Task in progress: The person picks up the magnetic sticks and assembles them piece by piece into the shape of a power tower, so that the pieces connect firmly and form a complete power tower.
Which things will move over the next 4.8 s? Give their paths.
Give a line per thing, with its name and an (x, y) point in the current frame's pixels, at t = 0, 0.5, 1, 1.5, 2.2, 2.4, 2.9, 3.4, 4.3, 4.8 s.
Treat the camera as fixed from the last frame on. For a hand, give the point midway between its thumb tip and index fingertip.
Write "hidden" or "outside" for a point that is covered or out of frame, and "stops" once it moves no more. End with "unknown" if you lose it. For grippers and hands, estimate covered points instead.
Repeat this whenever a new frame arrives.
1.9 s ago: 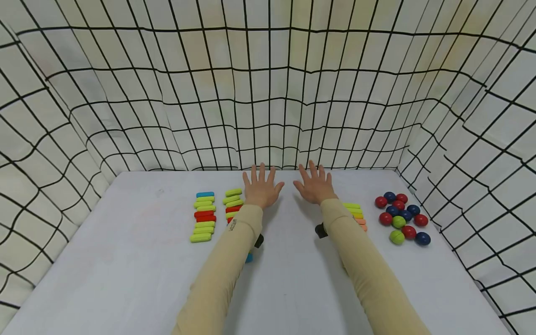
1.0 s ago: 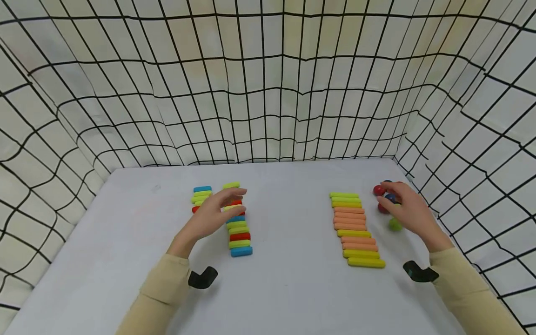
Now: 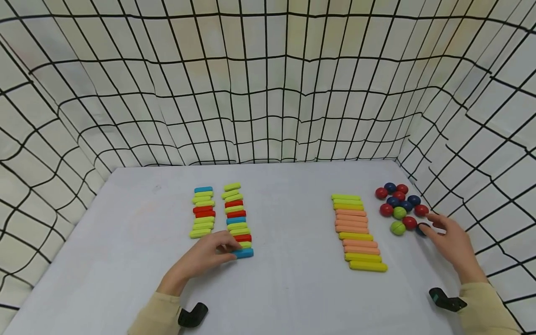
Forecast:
short blue magnetic stick: (244, 253) (241, 255) (245, 248) (267, 217) (275, 219) (276, 223) (290, 230) (291, 224) (293, 226) (294, 222)
dark blue magnetic ball: (422, 230) (424, 229) (414, 206) (324, 208) (294, 221) (289, 238) (284, 249) (281, 234) (280, 232) (281, 228)
left hand: (229, 253) (226, 257) (228, 250) (252, 219) (260, 216) (263, 215) (276, 230) (273, 234) (275, 232) (275, 227)
right hand: (410, 219) (407, 226) (398, 204) (314, 207) (281, 222) (275, 233) (278, 226) (314, 212) (389, 219) (379, 223)

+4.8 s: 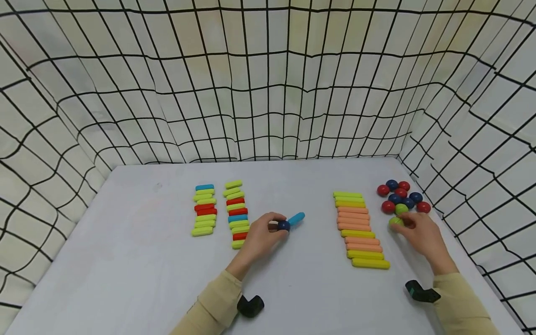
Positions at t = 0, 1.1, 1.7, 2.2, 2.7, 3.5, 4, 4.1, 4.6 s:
short blue magnetic stick: (296, 220) (307, 221) (311, 231) (305, 250) (309, 230) (309, 226) (306, 229) stops
dark blue magnetic ball: (283, 226) (290, 224) (295, 231) (294, 230) (306, 214) (305, 212) (302, 215) stops
green magnetic ball: (395, 223) (324, 215) (327, 231) (314, 263) (312, 247) stops
short lime magnetic stick: (239, 245) (239, 245) (239, 245) (239, 245) (247, 241) (276, 241) (296, 244) stops
left hand: (277, 225) (282, 223) (285, 227) (282, 227) (245, 241) (267, 242) (285, 243) (286, 242) (289, 215)
right hand: (381, 221) (311, 214) (295, 233) (285, 230) (295, 214) (296, 210) (292, 212) (292, 213) (303, 241)

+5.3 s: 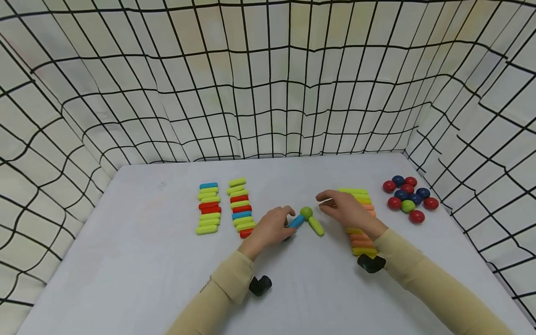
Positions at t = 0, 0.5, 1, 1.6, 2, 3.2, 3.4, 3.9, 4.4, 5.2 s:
short blue magnetic stick: (296, 221) (294, 226) (294, 238) (295, 241) (295, 240) (293, 231) (299, 214) (303, 203) (303, 208) (301, 216)
dark blue magnetic ball: (298, 229) (294, 242) (300, 254) (302, 257) (303, 257) (290, 248) (290, 225) (290, 210) stops
green magnetic ball: (307, 213) (294, 211) (289, 221) (287, 223) (287, 222) (295, 216) (307, 202) (315, 197) (317, 205) hidden
short lime magnetic stick: (316, 225) (309, 216) (304, 222) (304, 221) (305, 219) (306, 225) (313, 215) (317, 210) (313, 219) (305, 231)
red magnetic ball: (416, 217) (415, 217) (414, 218) (398, 203) (333, 221) (322, 238) (322, 229) (319, 224) (308, 233) (291, 241)
short red magnetic stick: (245, 234) (245, 234) (245, 234) (245, 234) (245, 234) hidden hidden (249, 233) (266, 235) (281, 225)
left hand: (285, 223) (282, 211) (284, 218) (284, 222) (285, 222) (278, 218) (260, 220) (236, 237) (257, 239) (273, 223)
right hand: (309, 203) (382, 188) (402, 206) (380, 201) (321, 218) (297, 225) (303, 212) (307, 208) (304, 220) (297, 219)

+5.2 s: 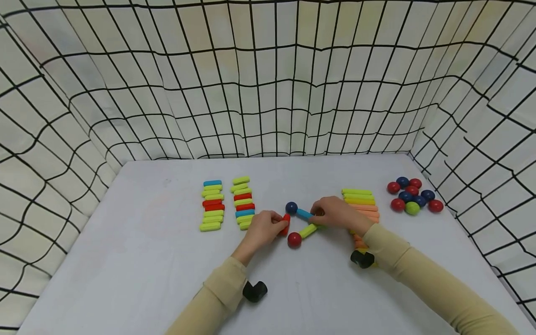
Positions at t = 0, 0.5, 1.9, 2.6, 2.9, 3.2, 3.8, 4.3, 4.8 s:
short blue magnetic stick: (305, 215) (304, 215) (312, 214) (308, 210) (308, 211) (303, 219) (301, 221) (299, 208) (290, 212)
dark blue magnetic ball: (291, 207) (291, 209) (310, 200) (310, 198) (310, 198) (310, 206) (311, 210) (314, 214) (300, 222)
green magnetic ball: hidden hidden (316, 230) (306, 225) (305, 226) (295, 233) (289, 232) (284, 203) (279, 202)
short lime magnetic stick: (308, 231) (308, 231) (300, 223) (293, 215) (294, 215) (287, 219) (285, 216) (295, 195) (293, 198)
red magnetic ball: (294, 240) (292, 239) (285, 217) (282, 205) (283, 206) (282, 207) (283, 203) (305, 188) (306, 195)
short red magnetic stick: (286, 224) (289, 223) (297, 209) (296, 201) (295, 201) (296, 207) (296, 207) (309, 199) (304, 208)
short lime magnetic stick: (245, 225) (245, 225) (245, 225) (259, 228) (276, 207) (284, 198) (281, 192) (307, 176) (309, 187)
short lime magnetic stick: (245, 219) (245, 219) (245, 219) (245, 219) (245, 219) (245, 219) (245, 219) (247, 219) (267, 217)
left hand: (276, 222) (279, 220) (273, 213) (249, 228) (267, 208) (273, 198) (271, 193) (240, 217) (256, 217)
right hand: (300, 218) (300, 219) (303, 214) (301, 207) (298, 199) (297, 206) (297, 210) (304, 210) (299, 197)

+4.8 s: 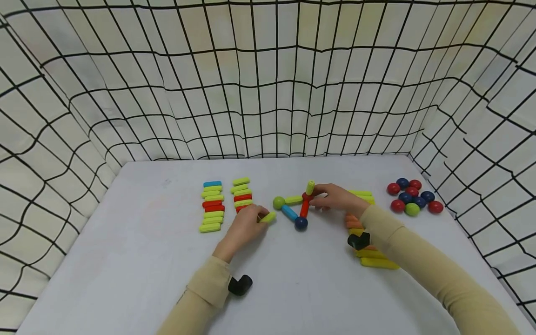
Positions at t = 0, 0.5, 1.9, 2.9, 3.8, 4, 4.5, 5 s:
short blue magnetic stick: (290, 213) (283, 217) hidden (286, 211) (305, 220) stops
dark blue magnetic ball: (301, 223) (291, 230) (289, 223) (293, 225) (321, 223) (324, 224) (322, 220) (322, 218)
green magnetic ball: (279, 203) (276, 206) (282, 195) (280, 198) (290, 218) (291, 220) (292, 230) (293, 230)
short lime magnetic stick: (293, 199) (291, 206) (296, 199) (294, 200) (299, 206) (300, 208) (295, 213) (295, 213)
red magnetic ball: (307, 196) (305, 205) (309, 202) (308, 201) (308, 197) (308, 198) (296, 201) (296, 201)
short red magnetic stick: (304, 208) (300, 217) (300, 211) (303, 212) (314, 209) (315, 209) (309, 210) (309, 209)
short lime magnetic stick: (310, 188) (309, 195) (313, 191) (312, 191) (308, 187) (308, 188) (295, 191) (295, 192)
short lime magnetic stick: (268, 218) (278, 195) (284, 186) (282, 187) (289, 205) (291, 207) (290, 218) (290, 218)
short blue magnetic stick: (245, 214) (245, 214) (292, 207) (295, 214) (325, 213) (328, 213) (327, 208) (326, 208)
left hand: (257, 217) (267, 195) (281, 208) (272, 199) (281, 211) (282, 217) (282, 222) (282, 224)
right hand: (299, 198) (296, 205) (300, 201) (299, 199) (310, 189) (344, 183) (390, 203) (385, 204)

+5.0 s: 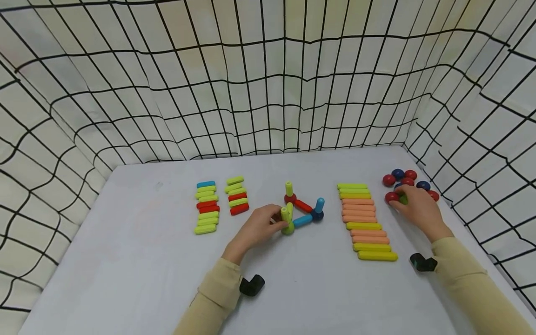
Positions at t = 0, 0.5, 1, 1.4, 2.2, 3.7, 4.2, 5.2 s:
short blue magnetic stick: (303, 221) (304, 221) (307, 222) (305, 223) (306, 224) (301, 203) stops
dark blue magnetic ball: (317, 215) (317, 216) (320, 214) (318, 216) (319, 217) (295, 191) (290, 198) (289, 200)
green magnetic ball: (288, 228) (288, 230) (292, 232) (292, 232) (292, 235) (308, 219) (317, 215) (320, 212)
short lime magnetic stick: (290, 210) (290, 211) (291, 211) (291, 211) (290, 214) (293, 214) (303, 220) (308, 219)
red magnetic ball: (291, 198) (290, 199) (291, 202) (290, 202) (289, 204) (276, 209) (289, 225) (295, 229)
short red magnetic stick: (303, 206) (303, 207) (305, 207) (304, 209) (303, 210) (288, 200) (290, 208) (292, 211)
short lime magnetic stick: (289, 189) (289, 190) (290, 192) (288, 193) (288, 195) (278, 202) (289, 218) (297, 222)
short lime magnetic stick: (285, 216) (285, 217) (290, 220) (288, 220) (290, 222) (310, 211) (319, 208) (322, 202)
short blue magnetic stick: (320, 205) (320, 205) (321, 207) (320, 209) (321, 209) (298, 184) (293, 189) (291, 192)
red magnetic ball: (392, 198) (342, 189) (323, 196) (322, 199) (323, 199) (303, 172) (296, 179) (294, 181)
green magnetic ball: (403, 199) (403, 199) (403, 199) (403, 199) hidden (327, 203) (320, 201) (325, 192)
left hand: (277, 222) (277, 224) (283, 224) (281, 226) (272, 215) (273, 211) (282, 225) (285, 227)
right hand: (380, 197) (331, 189) (310, 195) (310, 198) unknown

